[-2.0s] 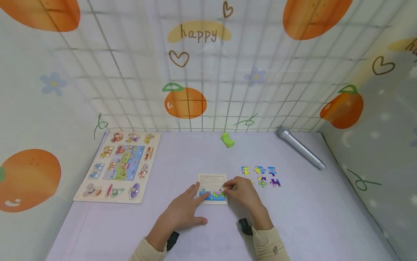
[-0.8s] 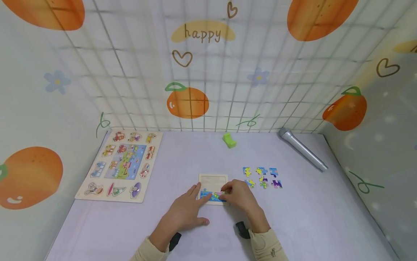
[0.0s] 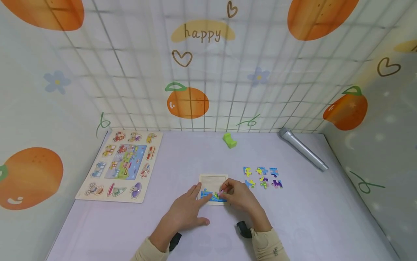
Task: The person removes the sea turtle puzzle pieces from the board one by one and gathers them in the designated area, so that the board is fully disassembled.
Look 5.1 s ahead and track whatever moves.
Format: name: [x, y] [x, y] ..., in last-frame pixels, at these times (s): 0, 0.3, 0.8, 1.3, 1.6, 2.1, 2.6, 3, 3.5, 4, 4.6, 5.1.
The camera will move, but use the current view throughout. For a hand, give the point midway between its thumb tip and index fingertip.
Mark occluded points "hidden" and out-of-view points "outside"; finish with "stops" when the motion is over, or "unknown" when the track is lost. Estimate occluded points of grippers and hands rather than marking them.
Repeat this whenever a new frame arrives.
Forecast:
blue and pink corner puzzle piece: [222, 196] [223, 196] [234, 193] [262, 192] [275, 194] [283, 198] stops
right hand: [220, 192] [221, 191] [232, 188] [261, 186] [273, 189] [282, 192] [281, 193] [281, 192] [282, 192] [281, 193] [275, 187] [244, 187]

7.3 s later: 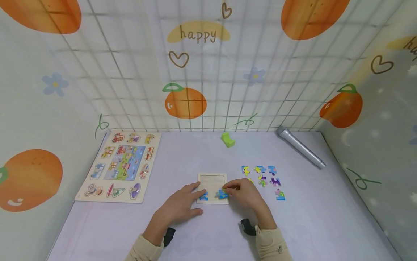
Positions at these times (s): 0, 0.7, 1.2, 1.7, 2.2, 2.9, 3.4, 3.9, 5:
blue and green edge puzzle piece: [222, 194] [257, 192] [265, 193] [265, 194] [265, 194] [264, 195] [265, 195] hidden [265, 195]
right hand: [223, 190] [258, 188] [267, 191] [266, 190] [267, 191] [266, 192] [265, 191] [233, 189] [205, 194]

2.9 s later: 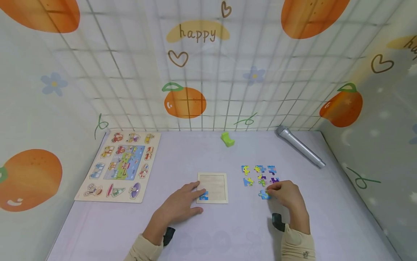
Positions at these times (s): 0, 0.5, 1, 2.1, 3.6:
blue corner puzzle piece: [204, 195] [204, 195] [204, 195] [203, 195] [250, 194]
right hand: [266, 191] [265, 191] [233, 189] [205, 193] [252, 193]

